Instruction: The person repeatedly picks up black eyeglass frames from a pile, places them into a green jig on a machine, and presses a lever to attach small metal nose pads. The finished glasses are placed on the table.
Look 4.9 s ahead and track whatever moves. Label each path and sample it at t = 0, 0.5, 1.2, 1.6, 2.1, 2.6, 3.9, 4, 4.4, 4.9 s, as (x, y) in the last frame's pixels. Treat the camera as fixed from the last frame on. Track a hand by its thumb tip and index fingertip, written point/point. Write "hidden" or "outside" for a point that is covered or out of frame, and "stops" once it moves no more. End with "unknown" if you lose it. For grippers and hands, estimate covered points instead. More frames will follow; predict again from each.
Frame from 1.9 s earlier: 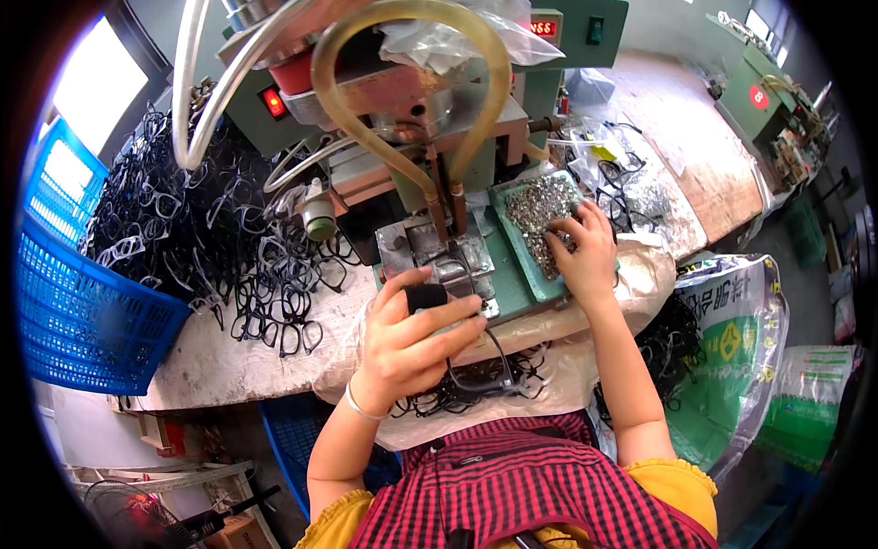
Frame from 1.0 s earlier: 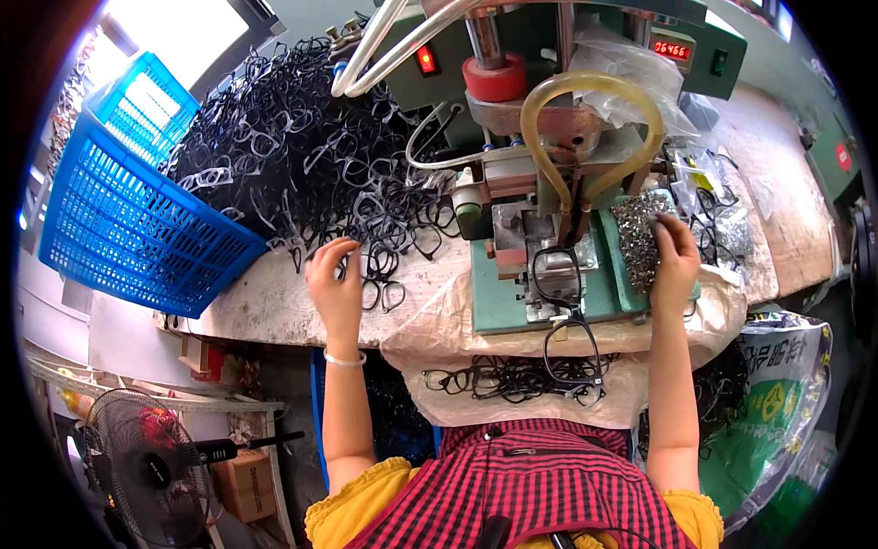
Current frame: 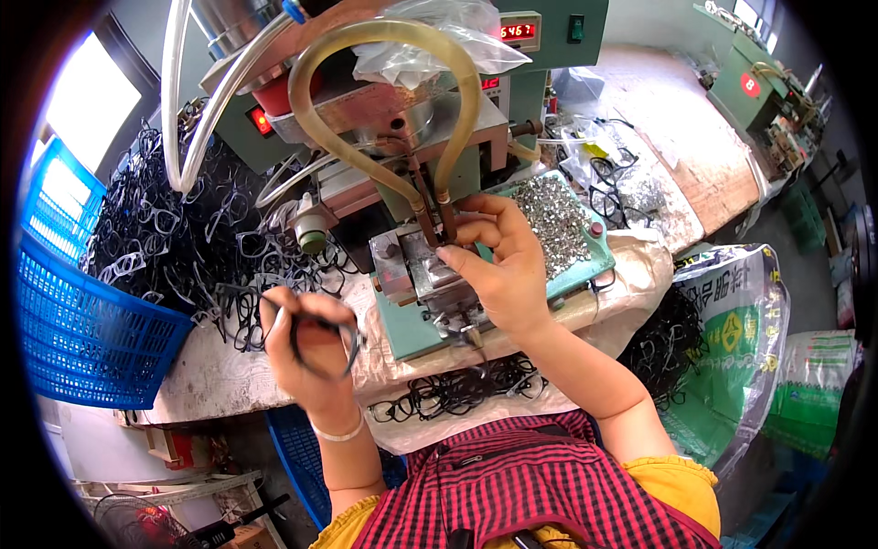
black eyeglass frame: (313, 334) (461, 323) (462, 329) (462, 329) (462, 329) hidden hidden hidden hidden hidden
black eyeglass frame: hidden hidden hidden hidden (327, 309) (456, 338) (464, 329) (464, 329) (464, 329) hidden
translucent gray eyeglass frame: hidden hidden hidden hidden hidden hidden (278, 291) (272, 286) (323, 295) (456, 337)
left hand: (280, 313)/(296, 304) (468, 300)/(481, 316) (258, 322)/(249, 313) (288, 288)/(286, 280) (317, 286)/(321, 282) (456, 315)/(474, 333) (281, 291)/(274, 278) (285, 281)/(279, 268) (321, 294)/(326, 284) (464, 356)/(473, 336)
right hand: (451, 252)/(465, 208) (544, 237)/(548, 224) (542, 220)/(538, 209) (568, 242)/(566, 236) (464, 249)/(478, 204) (503, 243)/(504, 217) (589, 259)/(588, 251) (561, 260)/(559, 252) (464, 251)/(477, 209) (493, 250)/(488, 220)

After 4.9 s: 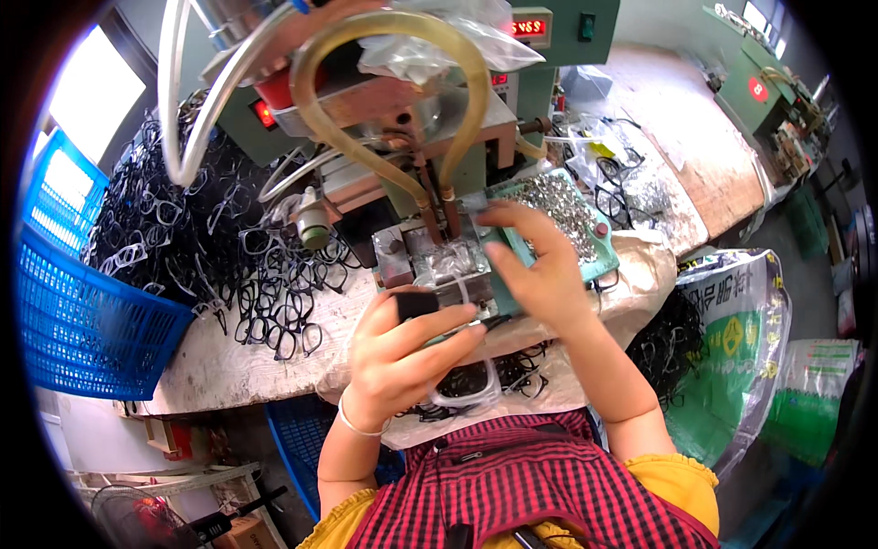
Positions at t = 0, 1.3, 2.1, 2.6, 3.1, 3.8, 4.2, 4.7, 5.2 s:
translucent gray eyeglass frame: (460, 334) (426, 403) stops
black eyeglass frame: hidden hidden (314, 338) (468, 321) (466, 324) (466, 324) (466, 324) hidden hidden
black eyeglass frame: hidden hidden hidden (327, 326) (327, 326) (267, 331) (311, 288) (465, 322) (473, 323)
left hand: (468, 353)/(478, 333) (296, 281)/(295, 275) (295, 361)/(303, 338) (472, 341)/(477, 326) (307, 299)/(299, 295) (240, 320)/(252, 321) (289, 278)/(296, 275) (467, 344)/(475, 325) (468, 361)/(465, 344)
right hand: (500, 246)/(496, 216) (603, 258)/(604, 251) (459, 249)/(475, 197) (557, 239)/(562, 232) (566, 210)/(562, 201) (528, 259)/(522, 233) (468, 245)/(480, 201) (542, 239)/(543, 221) (546, 224)/(543, 212)

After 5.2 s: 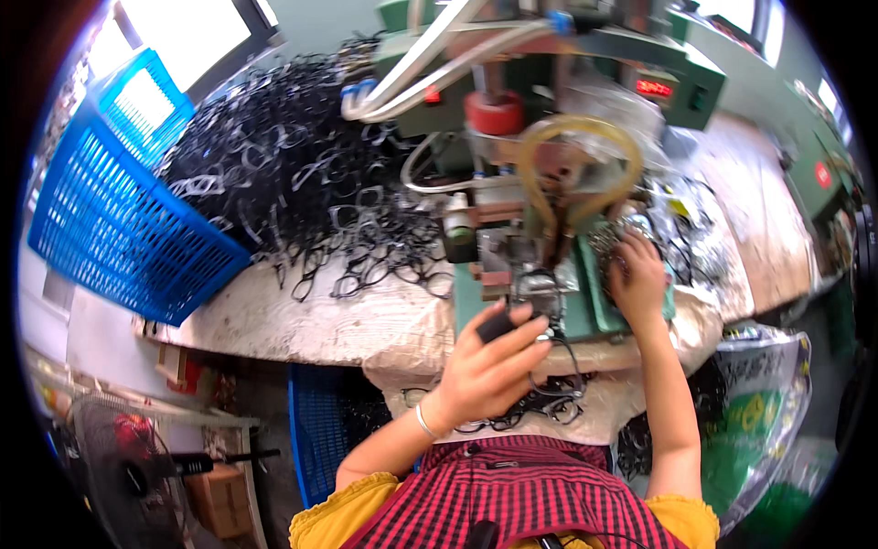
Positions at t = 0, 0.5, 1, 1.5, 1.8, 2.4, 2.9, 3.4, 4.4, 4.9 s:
black eyeglass frame: hidden (356, 276) (371, 293) (395, 265) (534, 340) (538, 331) (543, 335) (543, 335) hidden hidden
black eyeglass frame: hidden hidden hidden hidden (402, 298) (402, 298) (402, 298) (401, 299) (539, 337) (544, 338)
left hand: (531, 370)/(537, 351) (374, 286)/(367, 278) (347, 270)/(365, 265) (385, 243)/(414, 235) (543, 324)/(552, 342) (526, 331)/(541, 347) (373, 291)/(369, 290) (393, 280)/(395, 284) (539, 346)/(552, 339) (364, 331)/(352, 318)
right hand: (618, 262)/(618, 251) (621, 261)/(622, 254) (591, 273)/(592, 255) (549, 263)/(564, 225) (583, 272)/(588, 246) (595, 243)/(597, 239) (623, 245)/(624, 235) (594, 272)/(594, 260) (617, 276)/(621, 269) (668, 275)/(668, 269)

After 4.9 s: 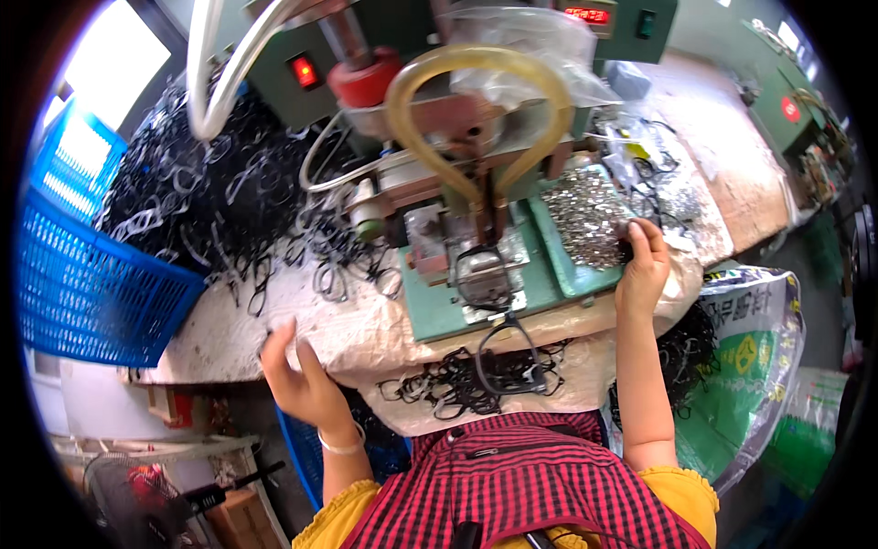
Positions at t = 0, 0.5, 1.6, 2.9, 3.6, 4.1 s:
black eyeglass frame: hidden (338, 243) (397, 336) (498, 317) (498, 317) hidden
black eyeglass frame: hidden hidden hidden (347, 247) (329, 274) (303, 246)
left hand: (312, 341)/(295, 331) (335, 249)/(335, 229) (425, 304)/(432, 293) (346, 246)/(346, 237) (315, 284)/(319, 278) (321, 259)/(329, 239)
right hand: (634, 224)/(633, 218) (598, 233)/(596, 222) (523, 244)/(524, 207) (588, 219)/(585, 209) (516, 219)/(515, 208) (492, 244)/(505, 195)

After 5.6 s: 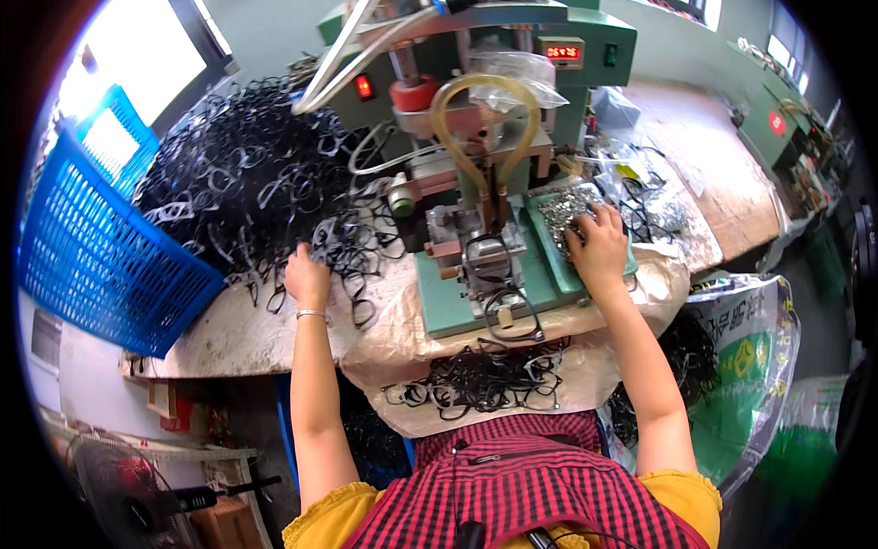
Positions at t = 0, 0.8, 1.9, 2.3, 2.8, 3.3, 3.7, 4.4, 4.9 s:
translucent gray eyeglass frame: (316, 255) (364, 240) (508, 287) (503, 288) (503, 287) (503, 287) (503, 287) hidden hidden
black eyeglass frame: hidden hidden hidden hidden hidden (294, 278) (372, 252) (504, 287) (504, 295)
left hand: (313, 261)/(307, 251) (353, 233)/(361, 216) (509, 311)/(515, 296) (504, 327)/(503, 297) (268, 280)/(263, 275) (292, 288)/(289, 286) (312, 239)/(345, 246) (543, 346)/(518, 321) (448, 355)/(434, 327)
right hand: (573, 231)/(581, 225) (506, 229)/(514, 204) (598, 224)/(597, 212) (592, 214)/(588, 208) (591, 214)/(589, 208) (537, 235)/(538, 225) (501, 229)/(514, 195) (602, 226)/(603, 221) (622, 219)/(620, 215)

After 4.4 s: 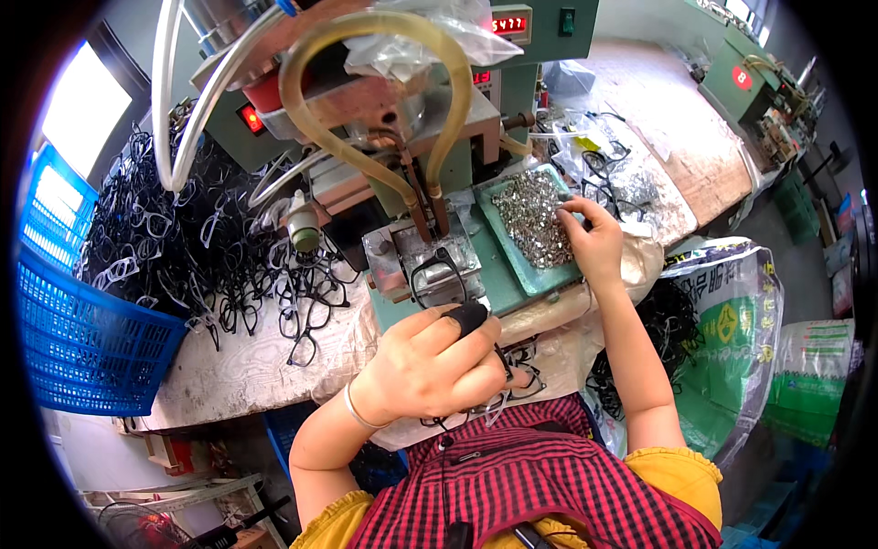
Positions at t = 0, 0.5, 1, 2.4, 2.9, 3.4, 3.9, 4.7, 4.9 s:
black eyeglass frame: hidden hidden hidden hidden hidden hidden (270, 281) (441, 362) (459, 319)
left hand: (514, 376)/(482, 361) (412, 401)/(392, 374) (275, 292)/(273, 290) (447, 299)/(478, 313) (443, 294)/(481, 304) (273, 300)/(269, 295) (260, 277)/(260, 266) (423, 322)/(446, 332) (461, 293)/(479, 312)
right hand: (566, 215)/(568, 208) (588, 205)/(586, 200) (534, 214)/(533, 205) (546, 228)/(551, 219) (559, 213)/(558, 208) (532, 190)/(531, 179) (556, 244)/(556, 229) (473, 265)/(473, 215) (537, 228)/(541, 214)

